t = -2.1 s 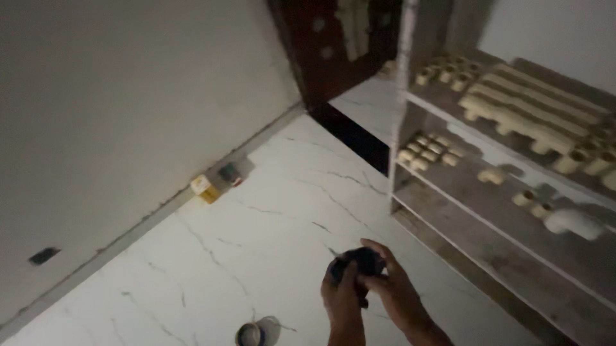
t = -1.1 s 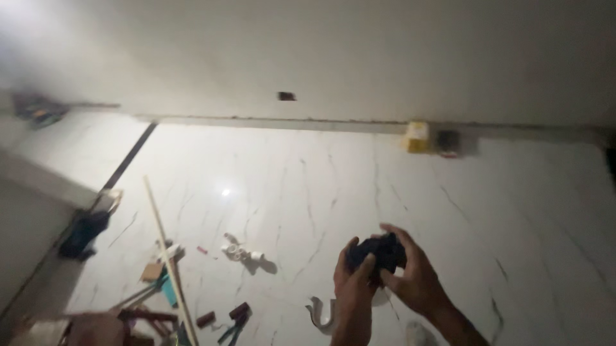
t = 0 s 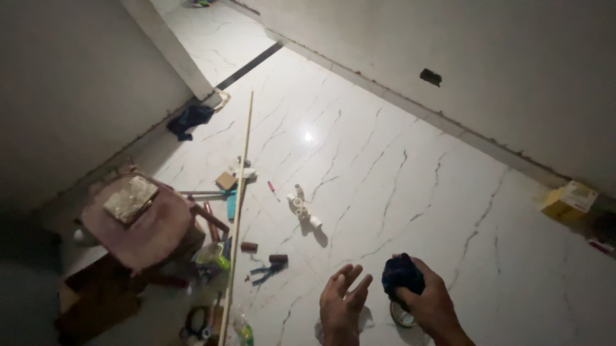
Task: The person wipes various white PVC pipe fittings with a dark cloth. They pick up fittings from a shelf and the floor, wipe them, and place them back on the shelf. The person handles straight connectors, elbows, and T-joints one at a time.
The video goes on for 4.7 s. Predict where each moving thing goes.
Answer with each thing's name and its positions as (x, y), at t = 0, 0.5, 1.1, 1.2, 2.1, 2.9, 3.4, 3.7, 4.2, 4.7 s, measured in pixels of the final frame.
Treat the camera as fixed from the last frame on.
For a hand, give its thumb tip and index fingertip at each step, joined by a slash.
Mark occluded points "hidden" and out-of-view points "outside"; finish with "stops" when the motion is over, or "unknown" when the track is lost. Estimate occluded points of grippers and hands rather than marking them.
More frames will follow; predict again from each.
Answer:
dark blue cloth: (401, 277) (350, 239) (337, 214) (338, 212) (375, 230) (358, 238) (355, 235) (349, 188) (336, 118) (344, 92)
white PVC elbow: (314, 222) (314, 222) (314, 222) (314, 222) (314, 222) (314, 222) (326, 217) (338, 193) (317, 126) (340, 133)
left hand: (343, 277)/(351, 266) (317, 235)/(324, 230) (304, 211)/(311, 209) (304, 208)/(311, 206) (331, 235)/(331, 233) (332, 216)/(321, 216) (331, 219)/(322, 221) (337, 193)/(341, 193) (324, 116)/(324, 121) (321, 82)/(330, 98)
right hand: (396, 287)/(401, 266) (344, 247)/(348, 228) (330, 220)/(335, 204) (331, 217)/(337, 203) (368, 231)/(373, 222) (356, 242)/(357, 230) (353, 235)/(357, 228) (353, 188)/(354, 179) (330, 111)/(332, 119) (333, 80)/(347, 79)

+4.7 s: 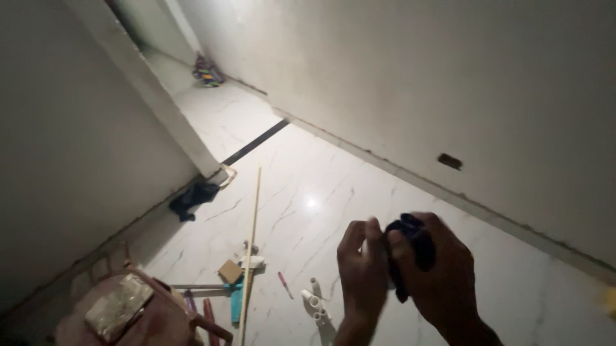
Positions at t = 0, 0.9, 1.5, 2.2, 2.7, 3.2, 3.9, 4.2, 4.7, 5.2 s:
dark blue cloth: (410, 248) outside hidden hidden hidden hidden hidden hidden hidden hidden
white PVC elbow: (396, 295) outside outside hidden hidden hidden hidden hidden hidden hidden
left hand: (376, 227)/(383, 240) outside unknown
right hand: (398, 233)/(410, 228) outside unknown

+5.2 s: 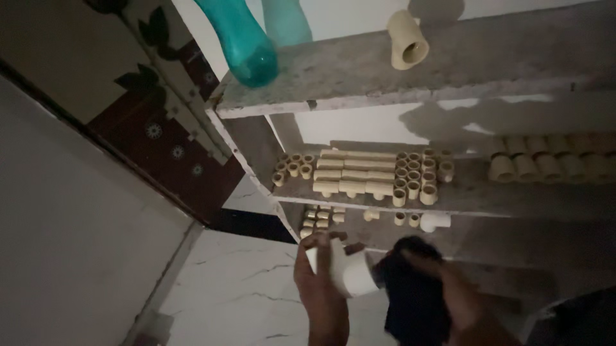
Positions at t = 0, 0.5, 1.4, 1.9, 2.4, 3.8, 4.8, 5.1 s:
dark blue cloth: (414, 290) (394, 289) (447, 278) (449, 331) (423, 314) (458, 295) (452, 281) (454, 285)
white PVC elbow: (345, 269) (375, 262) (400, 248) (401, 300) (396, 294) (422, 261) (435, 261) (443, 261)
left hand: (326, 240)/(331, 235) (365, 237)/(378, 228) (403, 240)/(403, 246) (374, 266)/(403, 286) (403, 286)/(390, 279) (434, 269)/(413, 243) (438, 271)/(426, 253) (441, 270)/(431, 261)
right hand: (408, 257)/(405, 266) (398, 284)/(403, 247) (439, 275)/(420, 231) (449, 325)/(438, 275) (428, 308)/(413, 303) (458, 295)/(446, 278) (442, 270)/(442, 256) (446, 269)/(447, 269)

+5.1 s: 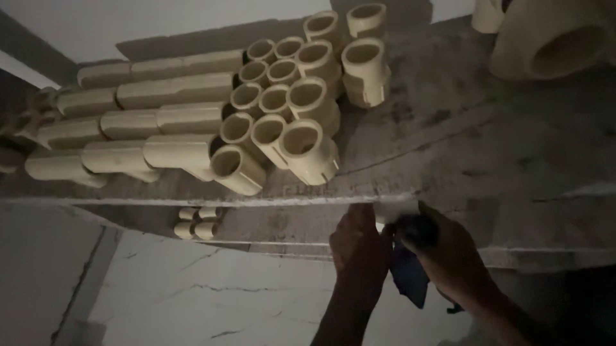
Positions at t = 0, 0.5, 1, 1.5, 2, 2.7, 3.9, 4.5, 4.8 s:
dark blue cloth: (412, 258) (419, 239) (436, 243) (453, 238) (447, 252) (409, 318) outside outside outside
white PVC elbow: (393, 212) (380, 217) (385, 217) (380, 215) (374, 213) (357, 182) hidden hidden hidden
left hand: (390, 227)/(373, 211) (395, 232)/(370, 213) (396, 231)/(368, 205) (407, 217)/(401, 220) (382, 239)/(361, 206) (345, 326)/(339, 277) outside outside outside
right hand: (396, 231)/(403, 223) (405, 228)/(426, 227) (412, 209)/(420, 215) (444, 206)/(457, 210) (445, 235)/(453, 224) (407, 315)/(399, 270) unknown

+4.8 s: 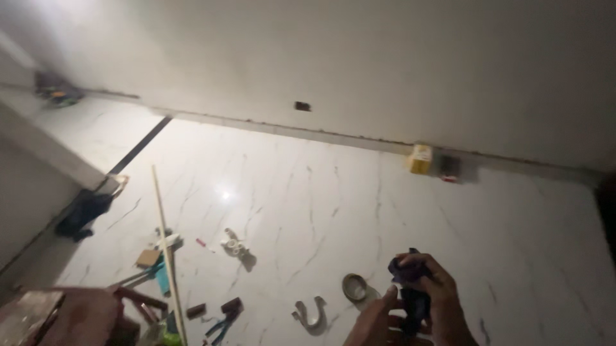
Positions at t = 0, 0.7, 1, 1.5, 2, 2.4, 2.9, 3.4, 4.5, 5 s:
dark blue cloth: (412, 286) (285, 257) (272, 232) (266, 223) (254, 222) (251, 216) (263, 219) (272, 236) (276, 241) (262, 194)
white PVC T-joint: hidden (250, 247) (250, 247) (250, 247) (250, 247) (250, 247) (250, 247) (250, 247) (249, 250) (232, 182)
left hand: (390, 287)/(407, 303) (280, 264)/(284, 251) (251, 257)/(257, 248) (230, 252)/(235, 248) (212, 223)/(219, 222) (211, 218)/(215, 218) (234, 225)/(235, 225) (245, 238)/(242, 236) (239, 242)/(240, 245) (213, 179)/(219, 180)
right hand: (421, 279)/(409, 270) (276, 270)/(260, 233) (274, 236)/(262, 223) (266, 227)/(259, 218) (251, 227)/(250, 215) (248, 220)/(246, 211) (262, 221)/(258, 215) (273, 237)/(270, 235) (271, 246)/(272, 236) (256, 197)/(262, 187)

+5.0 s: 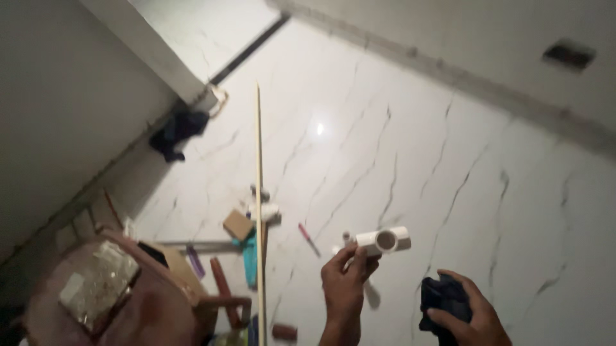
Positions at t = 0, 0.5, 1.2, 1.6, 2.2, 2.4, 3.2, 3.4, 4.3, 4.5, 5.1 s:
dark blue cloth: (445, 306) outside hidden hidden hidden hidden hidden hidden hidden hidden hidden
white PVC T-joint: (382, 241) (459, 227) hidden hidden hidden hidden hidden hidden hidden hidden hidden
left hand: (360, 247)/(368, 244) (378, 309)/(417, 273) unknown
right hand: (431, 309)/(440, 276) outside unknown

